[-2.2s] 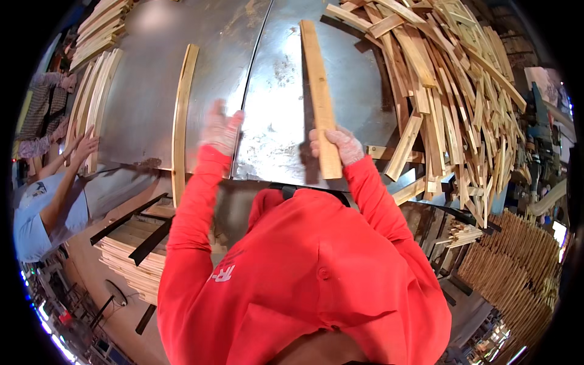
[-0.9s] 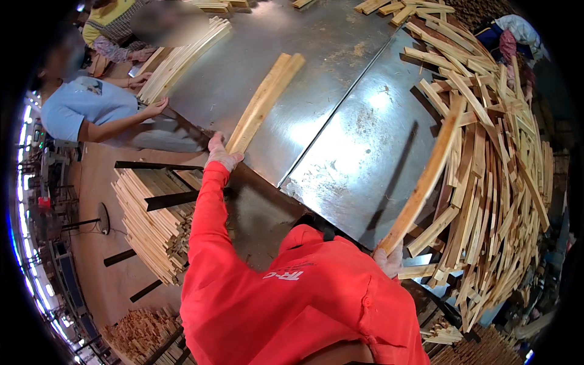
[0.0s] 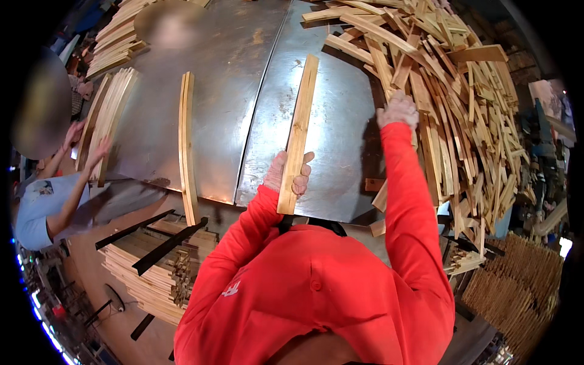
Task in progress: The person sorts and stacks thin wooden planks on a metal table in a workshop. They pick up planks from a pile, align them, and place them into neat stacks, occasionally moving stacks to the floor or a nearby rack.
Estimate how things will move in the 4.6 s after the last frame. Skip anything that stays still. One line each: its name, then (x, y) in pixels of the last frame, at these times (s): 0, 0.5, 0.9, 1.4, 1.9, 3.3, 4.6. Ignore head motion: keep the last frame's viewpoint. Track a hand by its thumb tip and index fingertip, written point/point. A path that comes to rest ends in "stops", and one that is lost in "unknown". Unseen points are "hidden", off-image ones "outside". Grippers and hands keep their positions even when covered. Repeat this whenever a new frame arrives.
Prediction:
bundle of wooden planks: (298, 132) (309, 120) (310, 134) (310, 132) (305, 138) (266, 126) (268, 131)
wooden plank: (387, 82) (352, 106) (312, 140) (312, 137) hidden hidden hidden
wooden plank: hidden hidden (409, 111) (344, 113) (300, 127) (264, 123) (226, 108)
wooden plank: hidden hidden hidden hidden (418, 96) (319, 126) (318, 118)
left hand: (282, 153)/(312, 158) (304, 140)/(324, 141) (307, 141)/(329, 148) (323, 154)/(328, 158) (315, 164)/(301, 157) (272, 160)/(246, 142) (233, 146)/(221, 140)
right hand: (387, 108)/(401, 96) (333, 168)/(341, 165) (395, 126)/(416, 114) (351, 189)/(349, 175) (412, 92)/(432, 89) (343, 167)/(318, 170) (321, 178)/(319, 172)

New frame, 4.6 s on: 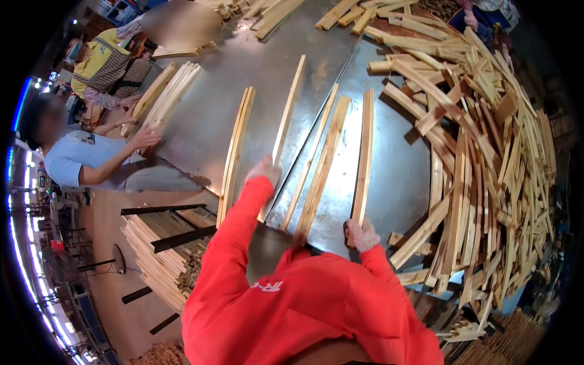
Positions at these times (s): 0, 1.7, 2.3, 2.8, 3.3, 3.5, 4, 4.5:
wooden plank: (364, 164) (319, 165) hidden hidden hidden hidden hidden hidden
wooden plank: hidden hidden (392, 208) (364, 169) (353, 166) (339, 174) (328, 159) (326, 167)
curved wooden plank: hidden hidden (410, 189) (389, 163) (397, 162) (401, 169) (402, 172) (383, 163)
curved wooden plank: hidden hidden (396, 243) (381, 175) (399, 182) (402, 193) (402, 191) (391, 179)
left hand: (279, 170)/(270, 160) (313, 184)/(315, 172) (309, 195)/(292, 169) (360, 211)/(360, 203) (339, 200)/(343, 203) (330, 211)/(322, 207) (311, 208)/(289, 181) (362, 216)/(362, 210)
right hand: (351, 222)/(352, 215) (452, 213)/(472, 203) (406, 266)/(398, 239) (380, 186)/(390, 180) (387, 209)/(390, 190) (403, 220)/(387, 203) (400, 219)/(384, 203) (381, 206)/(377, 193)

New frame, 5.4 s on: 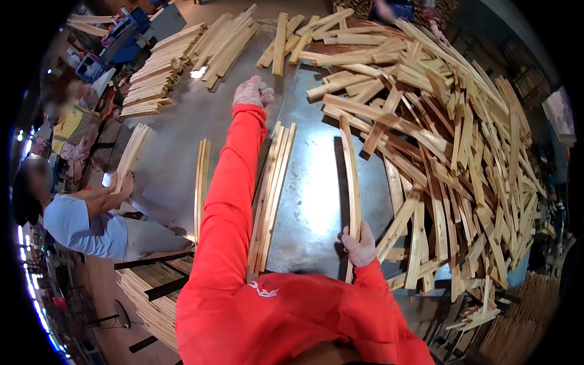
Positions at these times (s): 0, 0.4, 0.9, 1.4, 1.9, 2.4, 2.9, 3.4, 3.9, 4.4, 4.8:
curved wooden plank: (353, 193) (339, 174) (377, 216) (391, 214) (475, 265) (461, 342) (468, 328) (469, 330) hidden hidden hidden
wooden plank: hidden hidden hidden hidden hidden (475, 290) (475, 290) (473, 292) (460, 305) (476, 346) (412, 232)
left hand: (256, 80)/(259, 83) (337, 159)/(344, 159) (360, 152)/(372, 157) (389, 199)/(406, 205) (461, 297)/(462, 281) (469, 315)/(468, 309) (463, 325)/(463, 320) (470, 311)/(483, 305) (471, 316)/(471, 313) (467, 349)/(472, 342) (429, 273)/(420, 262)
right hand: (345, 236)/(354, 218) (339, 240)/(357, 215) (370, 298)/(368, 281) (373, 300)/(384, 286) (415, 334)/(430, 332) (446, 342)/(444, 343) (456, 326)/(451, 332) (458, 331)/(459, 335) (497, 331)/(500, 327) (468, 345)/(481, 338) (385, 327)/(409, 302)

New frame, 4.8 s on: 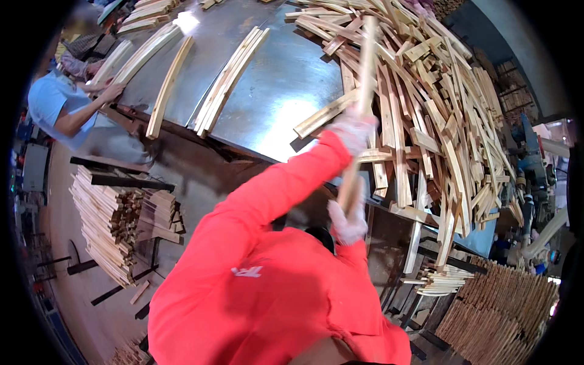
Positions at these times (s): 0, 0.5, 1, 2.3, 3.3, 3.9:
curved wooden plank: (165, 85) (165, 85) (165, 85) (165, 85) (182, 84) (116, 97)
curved wooden plank: (170, 87) (170, 87) (170, 87) (170, 87) (183, 81) (117, 91)
bundle of wooden planks: (229, 78) (234, 73) (243, 80) (225, 67) (192, 74) (150, 70)
wooden plank: (362, 114) (293, 98) (254, 85) (239, 79) hidden hidden
left hand: (380, 130)/(369, 127) (226, 117)/(203, 101) (242, 115)/(218, 110) (203, 80)/(228, 77) (175, 108)/(171, 106) (115, 128)/(113, 125)
right hand: (334, 205)/(361, 180) (311, 110)/(288, 111) (238, 126)/(244, 125) (240, 76)/(243, 78) (181, 92)/(210, 81) (140, 87)/(166, 77)

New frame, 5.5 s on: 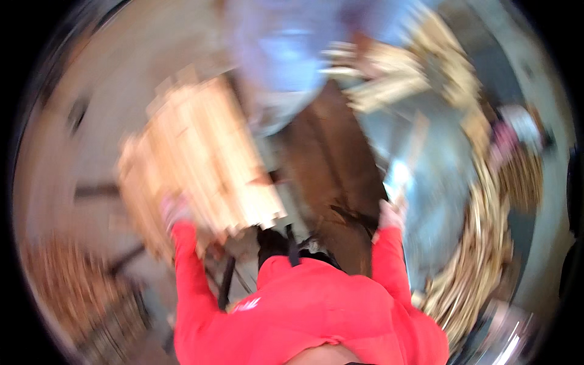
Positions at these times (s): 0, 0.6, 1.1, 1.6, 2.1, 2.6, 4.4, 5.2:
wooden plank: (408, 164) (445, 278) outside outside outside outside hidden hidden
wooden plank: hidden (370, 327) (370, 327) (370, 327) (370, 327) (370, 327) (398, 321) (371, 310)
wooden plank: hidden (356, 332) (356, 332) (356, 332) (356, 332) (356, 332) (390, 325) (358, 314)
wooden plank: hidden hidden hidden hidden (386, 339) (386, 339) (386, 339) (383, 352)
left hand: (188, 193)/(178, 190) (470, 272)/(469, 259) (432, 341)/(436, 333) (402, 357)/(396, 353) (398, 337)/(391, 335) (394, 331)/(386, 330) (382, 331)/(383, 324) (366, 325)/(359, 324)
right hand: (393, 205)/(401, 202) (395, 311)/(417, 307) (376, 358)/(377, 358) outside outside outside (363, 316)/(363, 314) (361, 343)/(360, 337)

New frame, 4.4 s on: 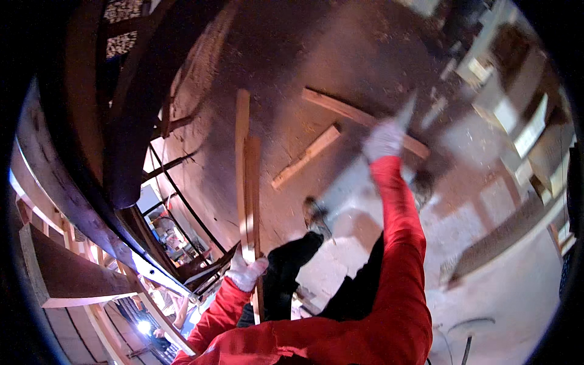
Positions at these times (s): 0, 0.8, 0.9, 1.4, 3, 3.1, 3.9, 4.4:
wooden plank: (243, 178) (291, 218) (317, 252) (239, 307) (167, 264) (166, 265) (163, 278) (163, 290)
wooden plank: (255, 224) (311, 238) (335, 261) (271, 333) (169, 261) (168, 262) (158, 281) (158, 281)
wooden plank: (365, 120) (270, 314) (247, 341) (212, 355) (151, 266) (151, 266) (158, 280) (158, 280)
wooden plank: hidden hidden hidden (144, 255) (144, 255) (144, 255) (158, 263) (136, 305)
left hand: (265, 260)/(261, 247) (304, 248)/(311, 256) (315, 265)/(320, 269) (215, 312)/(224, 320) (182, 276)/(185, 275) (181, 276)/(184, 275) (186, 284)/(187, 283) (134, 282)/(130, 272)
right hand: (366, 147)/(368, 138) (308, 301)/(315, 281) (291, 324)/(298, 305) outside (160, 267)/(171, 275) (159, 267)/(171, 275) (151, 255)/(149, 253) (139, 305)/(131, 300)

